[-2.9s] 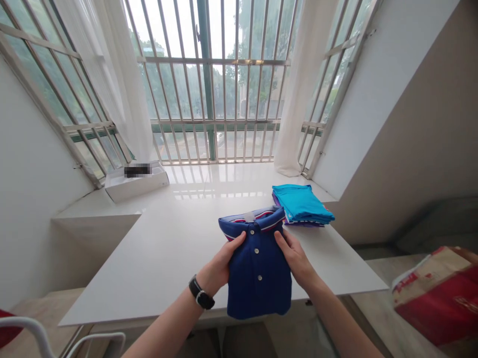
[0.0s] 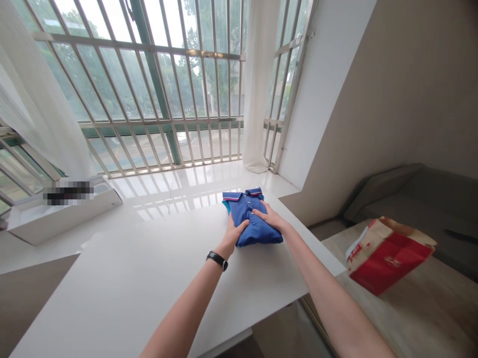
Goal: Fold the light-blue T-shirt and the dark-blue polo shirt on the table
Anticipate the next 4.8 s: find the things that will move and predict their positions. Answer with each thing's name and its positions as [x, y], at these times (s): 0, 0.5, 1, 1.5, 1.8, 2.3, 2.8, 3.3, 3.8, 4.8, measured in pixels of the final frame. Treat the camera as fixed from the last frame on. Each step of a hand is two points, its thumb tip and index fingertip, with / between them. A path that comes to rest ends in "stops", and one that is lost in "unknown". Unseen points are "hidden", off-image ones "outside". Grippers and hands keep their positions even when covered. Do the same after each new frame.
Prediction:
dark-blue polo shirt: [252, 218] [209, 247] [216, 239] stops
left hand: [249, 219]/[236, 208] [202, 246]/[196, 231] [205, 237]/[200, 225] [200, 235]/[198, 226] stops
right hand: [253, 210]/[260, 200] [214, 231]/[226, 216] [230, 225]/[232, 213] [235, 224]/[233, 216] [234, 221]/[231, 213] [234, 219]/[229, 213] [234, 219]/[229, 212] [234, 220]/[229, 213] [235, 220]/[231, 213] [236, 222]/[233, 216]

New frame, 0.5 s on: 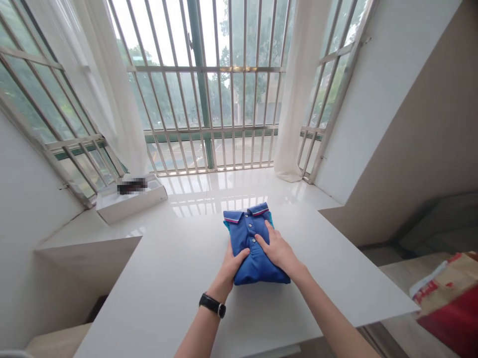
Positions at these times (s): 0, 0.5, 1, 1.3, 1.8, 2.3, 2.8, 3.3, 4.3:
dark-blue polo shirt: [255, 247] [261, 241] stops
left hand: [248, 245]/[239, 230] [250, 237]/[241, 225] [243, 234]/[238, 226] stops
right hand: [256, 233]/[266, 220] [272, 229]/[271, 218] [276, 229]/[272, 221] stops

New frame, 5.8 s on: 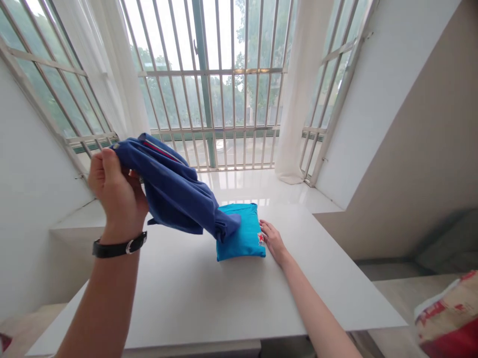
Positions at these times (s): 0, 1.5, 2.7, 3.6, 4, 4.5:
dark-blue polo shirt: [176, 189] outside stops
light-blue T-shirt with red patch: [242, 233] [231, 225] [89, 312] stops
light-blue T-shirt with white logo: hidden [215, 235] [233, 234] [167, 244] [149, 255] [117, 278]
turquoise T-shirt with green logo: hidden hidden hidden [221, 244] [221, 244] [236, 234]
left hand: [114, 147]/[121, 165] [202, 224]/[205, 225] [189, 236]/[191, 226] [185, 233]/[158, 205] [165, 225]/[153, 201] [234, 236]/[229, 220]
right hand: [262, 223]/[257, 221] [224, 203]/[228, 201] [236, 238]/[236, 224] [172, 183]/[168, 166] [231, 229]/[234, 218] [242, 233]/[250, 225]

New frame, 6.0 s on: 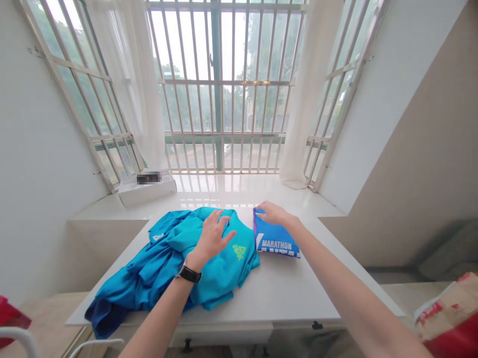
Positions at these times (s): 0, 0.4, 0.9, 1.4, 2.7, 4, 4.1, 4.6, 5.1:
turquoise T-shirt with green logo: [220, 257] [232, 248] stops
blue marathon T-shirt: [276, 237] [280, 232] [223, 223] [182, 268] stops
purple T-shirt: hidden [259, 230] [259, 230] [273, 231] [212, 226] [208, 212] stops
dark navy T-shirt: hidden hidden hidden hidden [271, 231] [190, 241] [190, 240] [185, 242] [177, 229]
lavender T-shirt: hidden hidden hidden hidden [283, 252] [276, 241] [277, 241] [278, 248] [282, 216]
left hand: [232, 230]/[230, 220] [245, 246]/[244, 234] [185, 196]/[187, 191] [232, 228]/[231, 216] [225, 253]/[225, 232] [212, 241]/[206, 227] [211, 240]/[205, 228] [212, 277]/[213, 243] [199, 257]/[202, 231]
right hand: [255, 215]/[253, 209] [263, 212]/[264, 212] [250, 182]/[250, 166] [264, 217]/[267, 220] [271, 224]/[273, 217] [268, 233]/[273, 230] [270, 232]/[275, 231] [271, 246]/[275, 244] [283, 189]/[279, 188]

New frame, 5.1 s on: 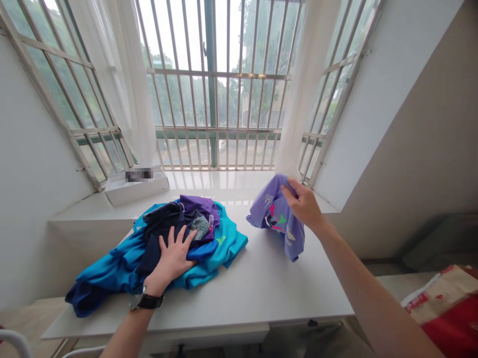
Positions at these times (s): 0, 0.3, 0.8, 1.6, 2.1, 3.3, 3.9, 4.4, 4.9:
lavender T-shirt: [280, 216] [276, 230] [266, 261] [264, 256] [261, 253] [263, 253] [264, 253] [268, 256] [253, 257]
left hand: [193, 258]/[196, 231] [199, 249]/[194, 229] [247, 246]/[248, 234] [243, 251]/[239, 250] [232, 232]/[220, 237] [230, 234]/[231, 232] [232, 235]/[229, 222] [239, 242]/[244, 243] [220, 264]/[222, 259]
right hand: [280, 187]/[277, 186] [270, 199]/[268, 188] [270, 239]/[265, 228] [287, 229]/[283, 234] [290, 229]/[287, 237] [295, 228]/[289, 230] [290, 229]/[284, 233] [288, 234]/[276, 233] [251, 286]/[238, 280]

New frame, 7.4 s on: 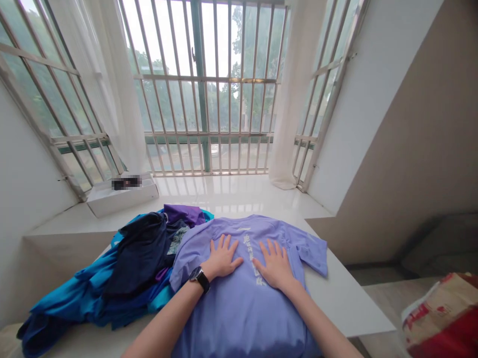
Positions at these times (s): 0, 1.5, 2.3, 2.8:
left hand: [242, 259]/[238, 241] [239, 246]/[237, 234] [239, 245]/[236, 235] [186, 255]/[185, 245]
right hand: [254, 259]/[261, 243] [256, 240]/[260, 230] [257, 240]/[260, 230] unknown

